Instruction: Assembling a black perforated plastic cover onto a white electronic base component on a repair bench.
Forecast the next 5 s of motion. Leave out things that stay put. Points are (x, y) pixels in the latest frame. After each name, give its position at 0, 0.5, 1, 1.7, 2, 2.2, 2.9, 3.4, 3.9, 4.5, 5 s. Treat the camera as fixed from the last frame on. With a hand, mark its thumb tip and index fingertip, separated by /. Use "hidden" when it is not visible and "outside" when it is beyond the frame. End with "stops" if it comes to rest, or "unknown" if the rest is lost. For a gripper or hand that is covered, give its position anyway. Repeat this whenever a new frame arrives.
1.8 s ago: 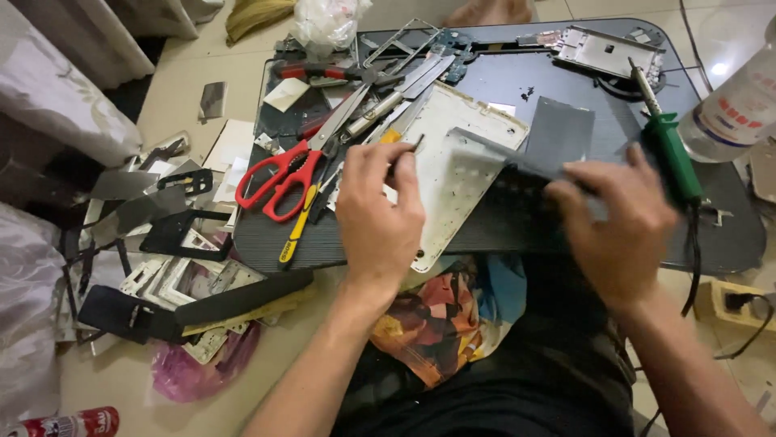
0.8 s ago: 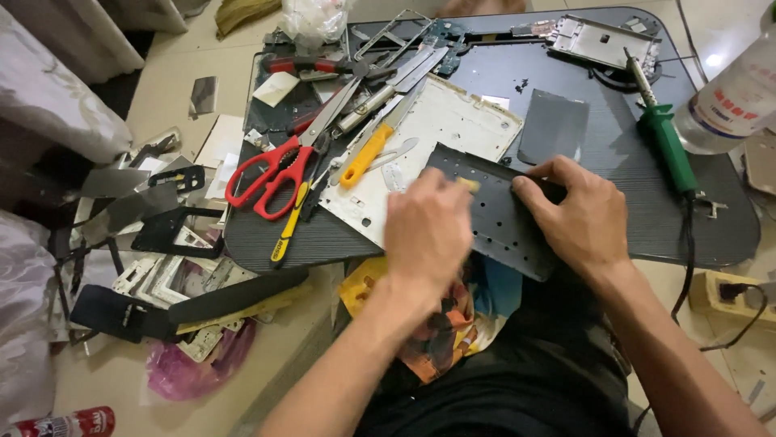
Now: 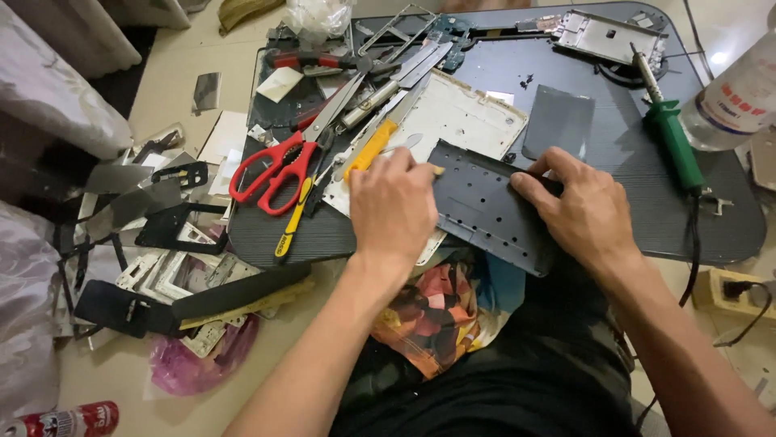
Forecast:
black perforated plastic cover: (495, 206) (491, 202) (498, 194) (508, 192) stops
folded gray and yellow sandpaper: (432, 171) hidden hidden hidden hidden hidden hidden hidden (339, 196) stops
small whitish metal piece: (398, 171) (398, 171) hidden hidden hidden hidden (409, 166) (424, 163) (436, 170) (438, 170) hidden
left hand: (420, 177)/(429, 173) (377, 158)/(369, 147) (386, 166)/(378, 157) (400, 169)/(396, 165) (391, 177)/(391, 176) (393, 174)/(388, 169) (394, 171)/(396, 162) (422, 171)/(423, 171) (434, 162)/(422, 170) (434, 164)/(422, 168) (434, 160)/(428, 165)
right hand: (518, 179)/(531, 179) (527, 177)/(545, 170) (498, 179)/(514, 147) (449, 207)/(452, 176) (449, 206)/(454, 177) (449, 205)/(453, 174) (448, 206)/(453, 175) (446, 212)/(467, 143) (444, 213)/(467, 149) (444, 213)/(468, 146) (440, 206)/(464, 151)

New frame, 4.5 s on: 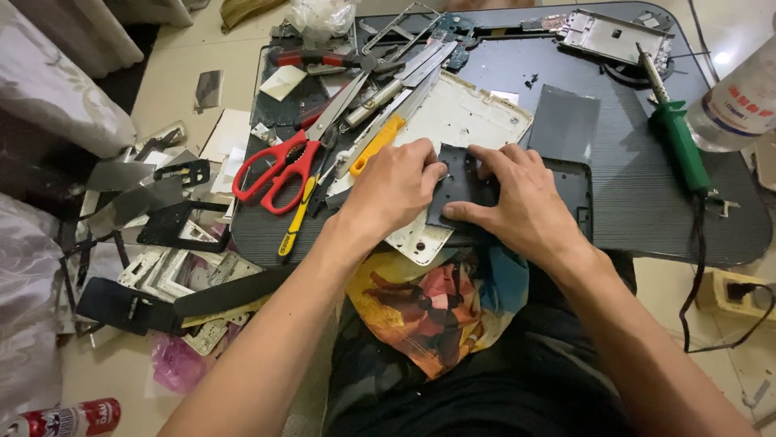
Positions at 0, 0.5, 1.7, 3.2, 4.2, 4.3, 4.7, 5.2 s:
black perforated plastic cover: (512, 194) (512, 194) (512, 194) (512, 194) (512, 194) (512, 194) (497, 196) (481, 150)
small whitish metal piece: (441, 172) hidden hidden (450, 190) (432, 163) (435, 161) (430, 160) (451, 179)
left hand: (437, 167)/(425, 171) (437, 163)/(431, 168) (435, 166)/(427, 172) (448, 180)/(438, 194) (430, 161)/(431, 170) (432, 168)/(435, 176) (428, 165)/(433, 171) (447, 178)/(441, 192)
right hand: (447, 215)/(470, 149) (443, 209)/(467, 154) (448, 207)/(467, 154) (450, 208)/(470, 153) (483, 237)/(483, 300) (492, 217)/(477, 275) (500, 237)/(486, 258) (517, 164)/(538, 146)

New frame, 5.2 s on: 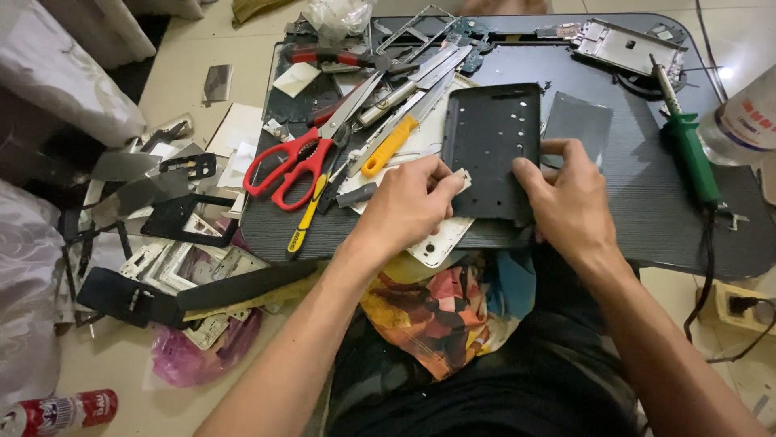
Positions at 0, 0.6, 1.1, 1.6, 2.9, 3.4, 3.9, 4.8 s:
black perforated plastic cover: (491, 152) (485, 145) (481, 149) (480, 148) (519, 132) (524, 129) (525, 128) (535, 116)
small whitish metal piece: (462, 178) (469, 193) (468, 191) (466, 190) (475, 181) (480, 183) (478, 183) (473, 178)
left hand: (458, 178)/(450, 192) (464, 193)/(457, 196) (459, 187)/(455, 195) (459, 190)/(456, 198) (468, 184)/(465, 197) (476, 188)/(471, 198) (473, 186)/(469, 194) (470, 180)/(467, 188)
right hand: (525, 166)/(546, 150) (525, 159)/(536, 142) (498, 171)/(528, 146) (501, 167)/(526, 155) (533, 158)/(556, 152) (528, 157)/(557, 149) (530, 156)/(553, 149) (517, 155)/(550, 149)

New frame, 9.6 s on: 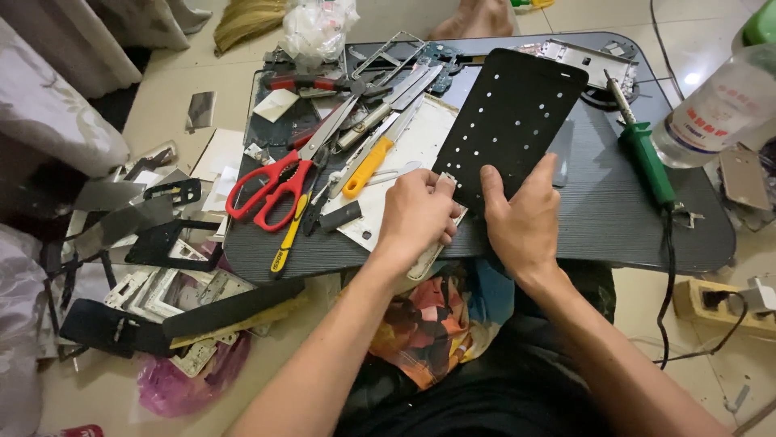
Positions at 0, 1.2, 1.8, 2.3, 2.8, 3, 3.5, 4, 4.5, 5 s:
black perforated plastic cover: (509, 129) (465, 154) (454, 146) (449, 152) (446, 161) (446, 161) (442, 162) stops
small whitish metal piece: (446, 182) (426, 163) (435, 174) (434, 177) (450, 192) (453, 198) (453, 201) (445, 194) hidden hidden
left hand: (446, 184)/(452, 196) (424, 167)/(435, 171) (432, 178)/(431, 173) (431, 181)/(426, 177) (445, 188)/(442, 191) (446, 194)/(446, 198) (445, 196)/(444, 200) (439, 192)/(435, 199) (439, 191)/(436, 196) (438, 182)/(434, 183)
right hand: (491, 169)/(517, 162) (444, 181)/(508, 129) (455, 189)/(485, 126) (455, 196)/(474, 136) (466, 189)/(466, 143) (470, 184)/(467, 143) (473, 182)/(464, 148) (472, 182)/(464, 148) (463, 185)/(463, 149) (476, 191)/(467, 152)

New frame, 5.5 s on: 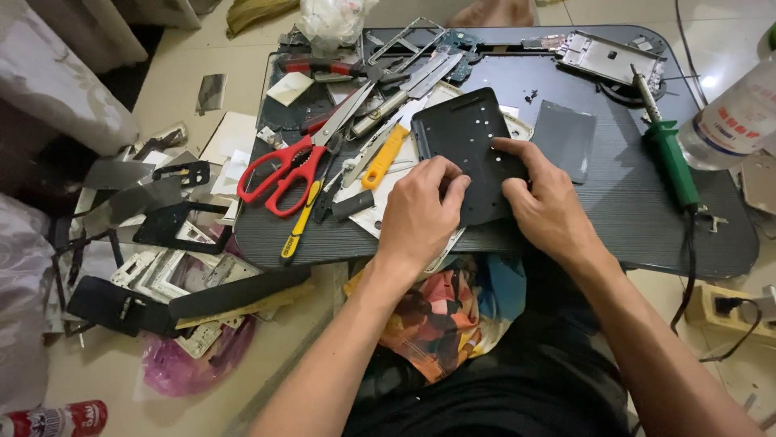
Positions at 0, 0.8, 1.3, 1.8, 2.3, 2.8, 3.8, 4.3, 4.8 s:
left hand: (465, 176)/(460, 177) (464, 178)/(461, 179) (465, 177)/(461, 178) (465, 174)/(461, 178) (466, 176)/(461, 179) (465, 177)/(463, 175) (489, 178)/(479, 189) (489, 185)/(481, 195) (487, 180)/(481, 189)
right hand: (515, 185)/(496, 140) (511, 170)/(494, 142) (515, 180)/(494, 141) (511, 178)/(493, 145) (518, 176)/(496, 145) (514, 183)/(500, 153) (523, 160)/(513, 129) stops

